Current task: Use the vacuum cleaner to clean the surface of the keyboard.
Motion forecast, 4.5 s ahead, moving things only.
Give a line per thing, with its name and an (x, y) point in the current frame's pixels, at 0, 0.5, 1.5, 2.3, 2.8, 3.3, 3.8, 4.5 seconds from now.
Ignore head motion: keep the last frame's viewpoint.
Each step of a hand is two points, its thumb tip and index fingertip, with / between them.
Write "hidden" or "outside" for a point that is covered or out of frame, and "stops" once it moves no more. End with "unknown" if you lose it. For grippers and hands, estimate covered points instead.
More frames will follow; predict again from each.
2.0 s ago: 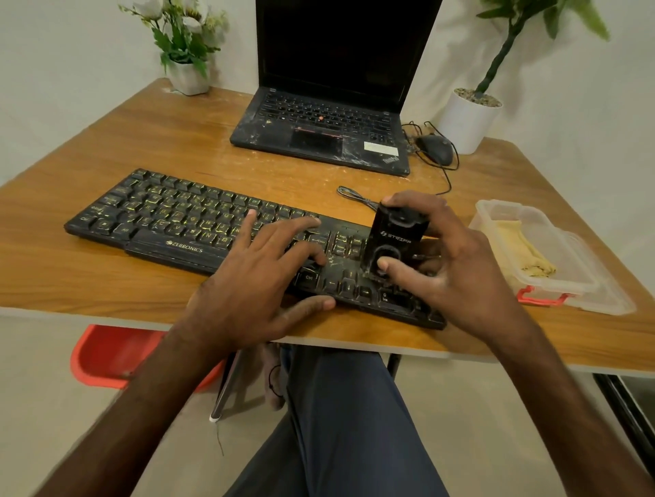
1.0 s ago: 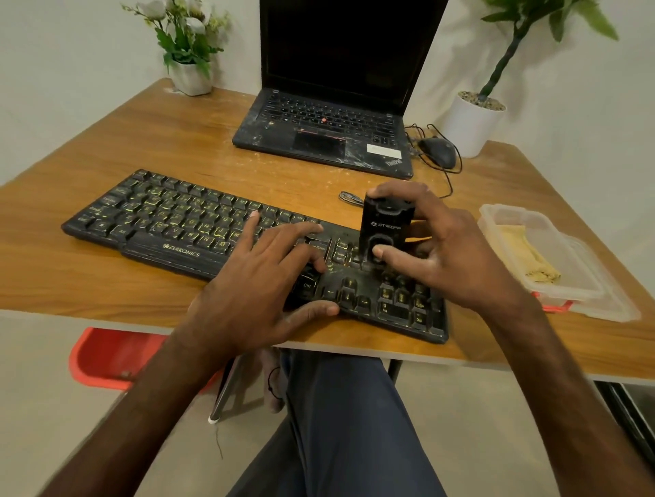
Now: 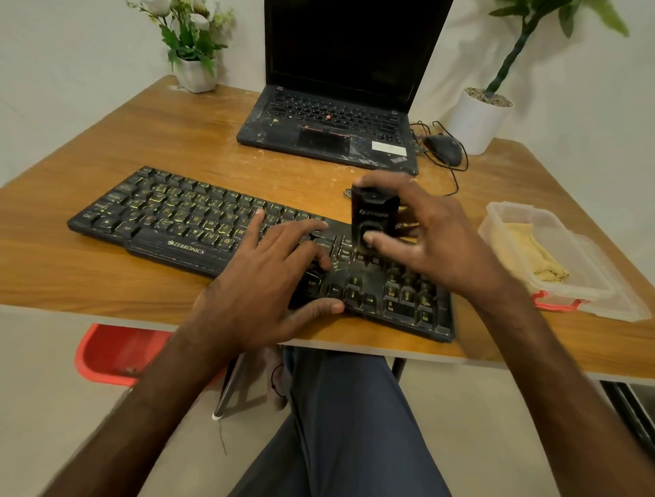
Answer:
small black handheld vacuum cleaner: (374, 218) (373, 206) (377, 213) (354, 217) (376, 226) (363, 231) (396, 197) (383, 186)
right hand: (367, 236)/(364, 176) (366, 226)/(370, 167) (370, 231)/(372, 171) (351, 235)/(340, 176) (363, 247)/(369, 184) (357, 252)/(355, 188) (381, 216)/(391, 158) (372, 205)/(374, 146)

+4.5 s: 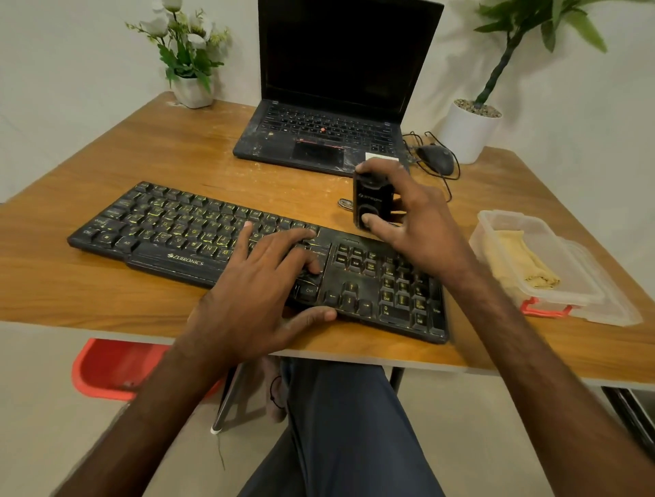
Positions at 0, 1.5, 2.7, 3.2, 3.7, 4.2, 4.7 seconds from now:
small black handheld vacuum cleaner: (372, 200) (357, 258) (352, 243) (327, 258) (337, 243) (316, 277) (336, 238)
black keyboard with yellow lettering: (259, 255) (268, 266) stops
left hand: (337, 308)/(316, 271) (309, 300)/(272, 255) (307, 300)/(272, 260) (305, 300)/(271, 259) (307, 300)/(272, 260) stops
right hand: (362, 218)/(363, 162) (345, 280)/(361, 212) (343, 263)/(346, 199) (325, 276)/(310, 213) (331, 261)/(324, 200) (316, 295)/(301, 229) (332, 253)/(325, 193)

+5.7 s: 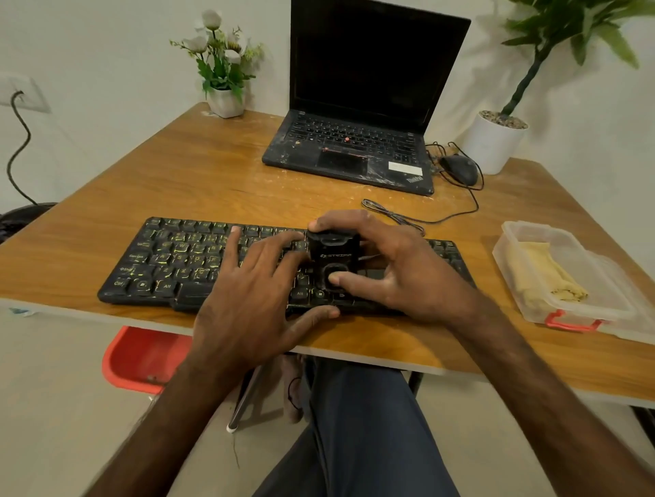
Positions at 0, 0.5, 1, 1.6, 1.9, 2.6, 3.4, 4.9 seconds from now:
small black handheld vacuum cleaner: (334, 262) (361, 247) (375, 228) (364, 238) (357, 240) (357, 232) (358, 226) (325, 272)
right hand: (336, 275)/(317, 221) (357, 263)/(347, 207) (367, 247)/(367, 190) (360, 252)/(353, 196) (355, 255)/(344, 200) (354, 247)/(346, 191) (353, 243)/(351, 186) (326, 289)/(314, 230)

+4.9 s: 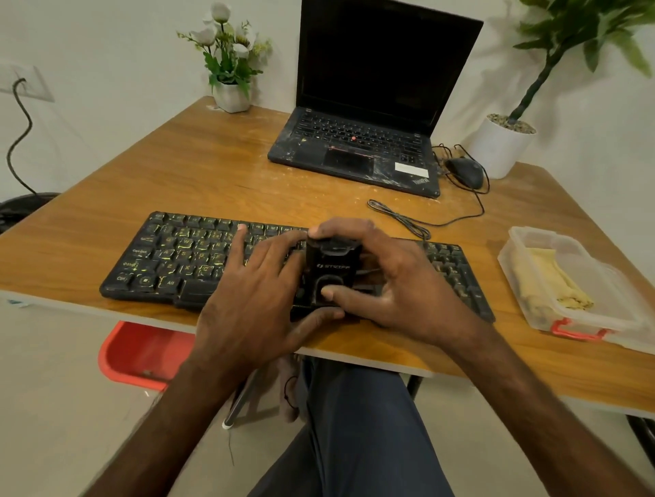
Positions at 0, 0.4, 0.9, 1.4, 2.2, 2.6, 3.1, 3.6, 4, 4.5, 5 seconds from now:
small black handheld vacuum cleaner: (332, 272) (363, 264) (351, 223) (337, 228) (344, 243) (346, 246) (357, 228) (348, 232) (344, 219) (347, 205) (340, 210)
right hand: (332, 289)/(322, 229) (357, 283)/(359, 222) (345, 240)/(344, 183) (338, 239)/(330, 186) (342, 259)/(338, 200) (342, 258)/(337, 203) (351, 243)/(352, 185) (344, 247)/(347, 189) (341, 235)/(337, 181) (341, 219)/(331, 166) (336, 225)/(328, 173)

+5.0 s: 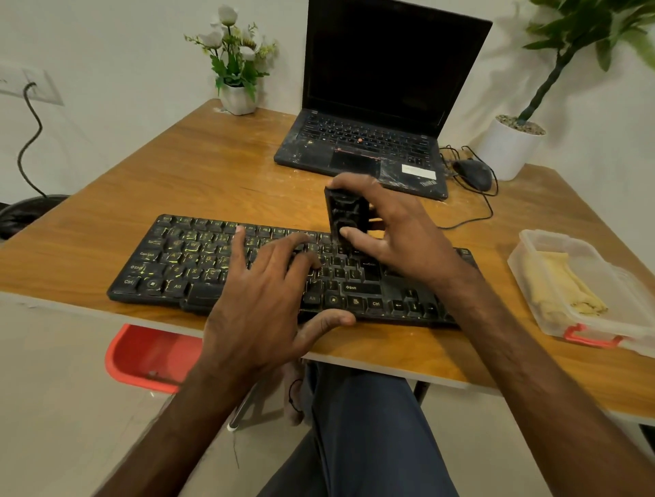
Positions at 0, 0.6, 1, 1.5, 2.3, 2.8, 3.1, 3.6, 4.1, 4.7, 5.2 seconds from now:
small black handheld vacuum cleaner: (348, 214) (357, 219) (379, 204) (359, 181) (351, 185) (332, 194) (333, 198) (320, 189) (357, 198) (331, 192) (356, 191)
black keyboard with yellow lettering: (305, 272) (306, 271) (308, 270) (318, 261) (327, 255) (322, 254) stops
left hand: (348, 303)/(305, 265) (349, 302)/(308, 267) (343, 293)/(310, 270) (325, 258)/(301, 231) (330, 253)/(306, 230) (332, 263)/(305, 233) (334, 262)/(305, 233) (334, 257)/(306, 233) stops
right hand: (343, 229)/(336, 176) (352, 234)/(350, 180) (368, 218)/(390, 166) (351, 199)/(367, 138) (346, 205)/(347, 152) (331, 214)/(323, 163) (333, 218)/(322, 167) (319, 207)/(304, 159) (354, 217)/(343, 165) (330, 211)/(318, 160) (351, 210)/(354, 153)

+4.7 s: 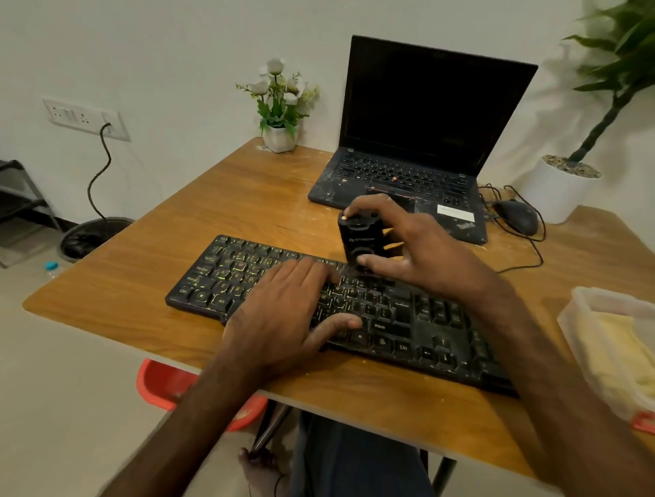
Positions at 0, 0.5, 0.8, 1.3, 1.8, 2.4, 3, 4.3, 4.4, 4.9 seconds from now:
small black handheld vacuum cleaner: (362, 241) (388, 241) (373, 241) (373, 231) (388, 248) (381, 256) (362, 286) (392, 255) (367, 272) (356, 252)
left hand: (361, 309)/(334, 281) (362, 306)/(336, 280) (353, 300)/(334, 274) (354, 298)/(335, 271) (351, 298)/(335, 268) (348, 299)/(333, 266) (344, 300)/(334, 262) (342, 298)/(332, 260) (343, 297)/(332, 260) (340, 297)/(328, 240)
right hand: (360, 259)/(350, 209) (382, 259)/(387, 204) (366, 260)/(365, 206) (365, 251)/(360, 201) (381, 265)/(392, 210) (374, 274)/(379, 219) (357, 305)/(351, 249) (380, 275)/(388, 219) (361, 290)/(365, 234) (350, 271)/(348, 217)

